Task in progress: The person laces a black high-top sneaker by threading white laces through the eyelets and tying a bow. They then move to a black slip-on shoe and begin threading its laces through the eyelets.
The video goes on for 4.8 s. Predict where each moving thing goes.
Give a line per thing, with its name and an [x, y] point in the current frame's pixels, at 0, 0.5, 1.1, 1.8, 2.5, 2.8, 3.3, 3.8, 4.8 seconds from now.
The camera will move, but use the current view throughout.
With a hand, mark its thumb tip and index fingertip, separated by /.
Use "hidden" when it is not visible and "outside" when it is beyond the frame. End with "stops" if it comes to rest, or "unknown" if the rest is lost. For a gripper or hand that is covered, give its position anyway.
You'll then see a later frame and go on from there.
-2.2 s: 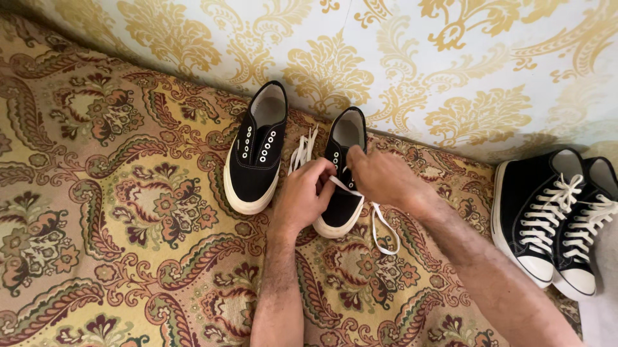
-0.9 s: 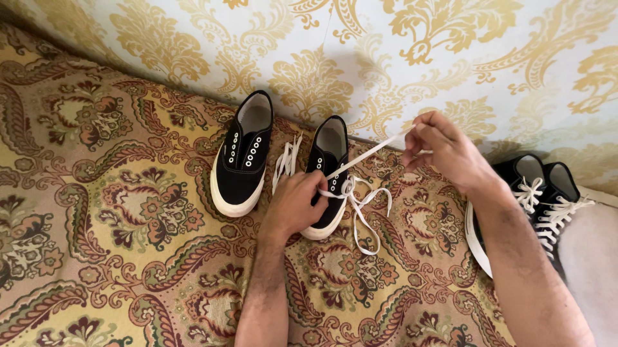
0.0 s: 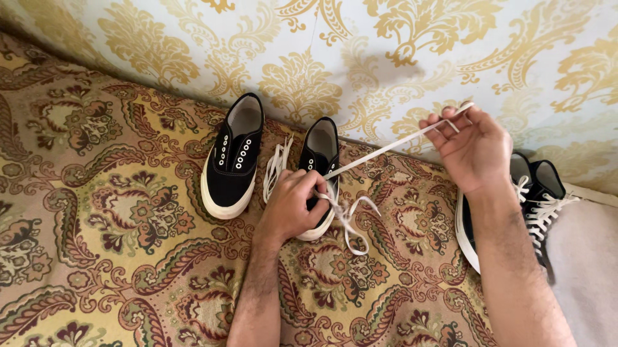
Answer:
white shoelace: [333, 191] [345, 197] [415, 216] [566, 315] [415, 325] [381, 330] [352, 296] [312, 268] [308, 249]
left hand: [325, 200]/[320, 193] [344, 208]/[341, 203] [416, 229]/[412, 223] [593, 334]/[586, 316] [445, 325]/[433, 301] [338, 329]/[351, 313] [245, 312]/[265, 292] [296, 254]/[290, 243] [304, 222]/[310, 223]
right hand: [475, 109]/[465, 111] [503, 107]/[501, 112] [601, 123]/[599, 128] outside [541, 262]/[534, 262] [468, 261]/[456, 254] [432, 263]/[420, 254] [378, 235]/[369, 224] [317, 200]/[317, 198]

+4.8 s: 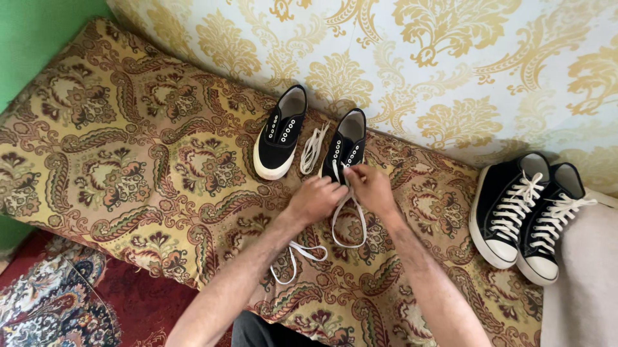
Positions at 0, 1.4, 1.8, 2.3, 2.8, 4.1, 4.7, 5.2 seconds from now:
white shoelace: [336, 212] [340, 203] [341, 201] [339, 204] [342, 202] [340, 202] [359, 160] [367, 160]
left hand: [336, 191]/[340, 193] [335, 150]/[343, 145] [338, 151]/[346, 145] [346, 154]/[348, 145] [338, 157]/[337, 153] [353, 137]/[348, 132] [281, 74]/[293, 80] [320, 160]/[318, 146]
right hand: [348, 172]/[348, 172] [356, 165]/[357, 172] [356, 166]/[359, 172] [360, 170]/[361, 175] [367, 167]/[366, 170] [355, 177]/[354, 182] [373, 168]/[370, 172] [385, 166]/[379, 168]

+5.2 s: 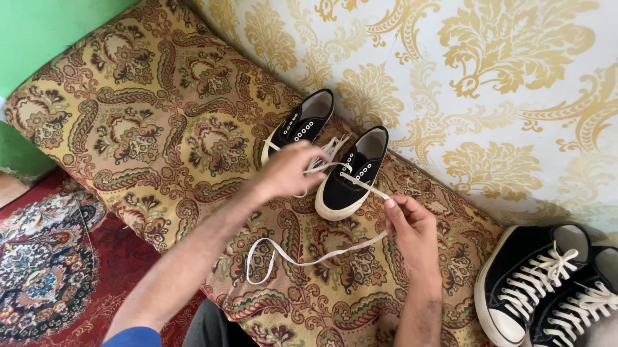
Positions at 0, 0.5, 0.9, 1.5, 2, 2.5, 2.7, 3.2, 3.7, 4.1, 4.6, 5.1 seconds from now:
white shoelace: [372, 191] [367, 215] [350, 229] [378, 268] [338, 262] [299, 305] [320, 318] [327, 274] [347, 267] [311, 262] stops
left hand: [323, 178]/[326, 162] [351, 207]/[348, 204] [310, 218]/[307, 209] [369, 273]/[368, 267] [298, 240]/[297, 240] [299, 266]/[309, 239] [348, 310]/[364, 281] [308, 285]/[311, 280] [330, 296]/[320, 286] [349, 189]/[354, 183] [344, 181]/[350, 173] [345, 188]/[352, 181]
right hand: [389, 203]/[383, 203] [377, 229]/[378, 235] [398, 251]/[398, 250] [387, 282]/[392, 274] [405, 313]/[409, 307] [388, 309]/[395, 302] [366, 299]/[371, 293] [380, 285]/[384, 276] [382, 229]/[383, 223] [367, 211]/[371, 196] [359, 204]/[358, 204] [364, 201]/[365, 204]

